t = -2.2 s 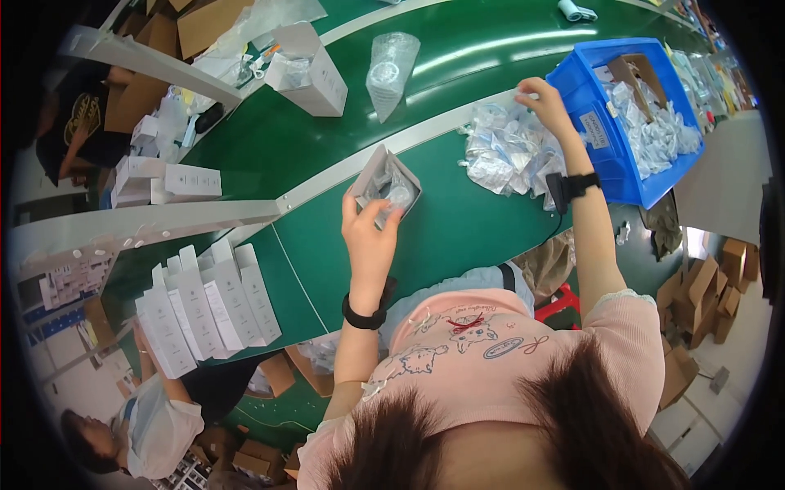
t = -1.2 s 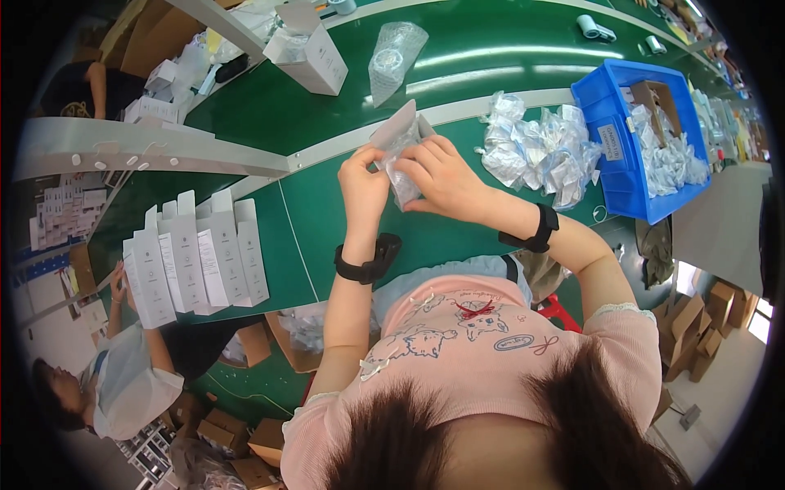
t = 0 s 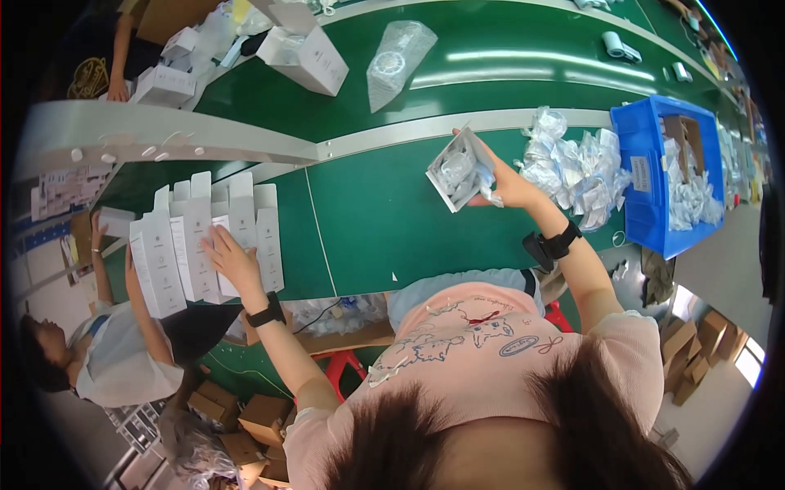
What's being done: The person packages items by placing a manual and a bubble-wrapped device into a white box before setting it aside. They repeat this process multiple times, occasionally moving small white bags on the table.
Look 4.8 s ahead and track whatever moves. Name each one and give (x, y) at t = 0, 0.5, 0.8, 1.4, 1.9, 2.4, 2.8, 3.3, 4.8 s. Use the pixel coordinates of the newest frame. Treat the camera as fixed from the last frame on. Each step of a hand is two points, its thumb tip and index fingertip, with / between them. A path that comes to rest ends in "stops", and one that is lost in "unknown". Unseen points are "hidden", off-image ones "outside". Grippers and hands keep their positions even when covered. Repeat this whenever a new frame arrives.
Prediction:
white product box: (461, 170) (469, 166) (465, 107) (418, 21) stops
white product box: (237, 243) (371, 234) (367, 240) (370, 235) (343, 213) (452, 195) (504, 185) (470, 171) (471, 78)
white product box: (269, 239) (269, 239) (269, 239) (269, 239) (269, 239) (269, 239) (269, 239) (269, 239) (291, 232)
bubble-wrapped device: (397, 62) (397, 62) (397, 62) (397, 62) (348, 72) (527, 124) (548, 133) (473, 169) hidden
small white bag: (466, 175) (472, 167) (475, 113) (447, 11) hidden hidden hidden hidden hidden
small white bag: hidden hidden hidden hidden hidden hidden hidden (552, 131) (478, 78)
left hand: (250, 242)/(216, 226) (376, 260)/(347, 222) (377, 244)/(341, 207) (377, 247)/(359, 215) (367, 234)/(325, 195) (465, 196)/(419, 165) (503, 184)/(462, 153) (467, 197)/(427, 177) (315, 249)/(279, 223)
right hand: (470, 205)/(468, 132) (473, 190)/(469, 117) (479, 132)/(477, 78) (367, 56)/(373, 26) (358, 65)/(379, 7) (514, 107)/(562, 85) (504, 130)/(525, 92) (551, 115)/(558, 99) (470, 114)/(503, 53)

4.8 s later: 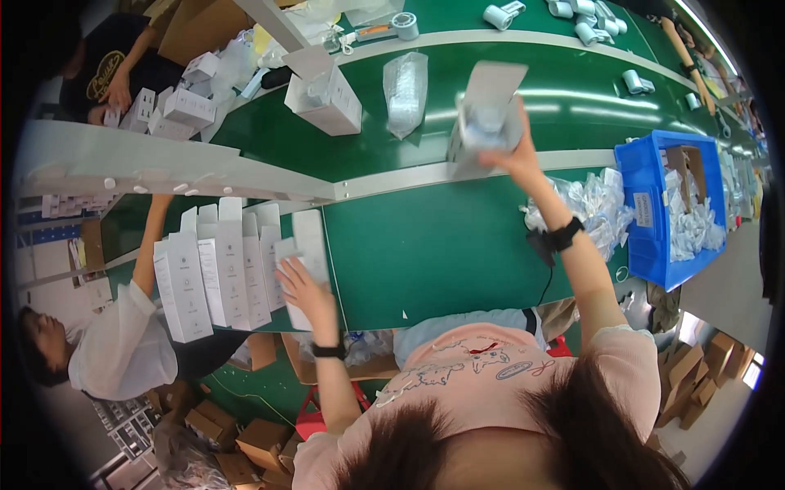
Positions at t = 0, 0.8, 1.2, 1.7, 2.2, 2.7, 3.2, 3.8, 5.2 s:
white product box: (485, 129) (454, 63) stops
white product box: (305, 267) (382, 284) (392, 241) (471, 228) (467, 208) (473, 207) (473, 195) (471, 188) (522, 70)
white product box: (270, 257) (270, 257) (270, 257) (270, 257) (270, 257) (270, 257) (270, 257) (270, 257) (416, 268)
bubble-wrapped device: (405, 92) (382, 103) (474, 172) (540, 173) (475, 216) (480, 217) hidden hidden hidden
bubble-wrapped device: hidden hidden hidden hidden hidden (566, 128) (566, 128) (566, 128) (450, 104)
small white bag: (488, 122) (474, 54) hidden hidden hidden hidden hidden hidden hidden
small white bag: hidden hidden hidden hidden hidden (603, 163) (466, 204) (471, 201) (525, 63)
left hand: (327, 284)/(293, 258) (384, 288)/(362, 254) (404, 260)/(368, 226) (502, 238)/(466, 210) (485, 236)/(453, 216) (480, 231)/(471, 222) (474, 212)/(467, 207) (468, 212)/(459, 206) (416, 254)/(398, 220)
right hand: (481, 160)/(513, 98) (373, 99)/(385, 65) (482, 171)/(478, 104) (539, 183)/(583, 160) (603, 168)/(606, 146) (624, 179)/(624, 174) (520, 235)/(517, 231) (492, 254)/(484, 238) (439, 99)/(458, 64)

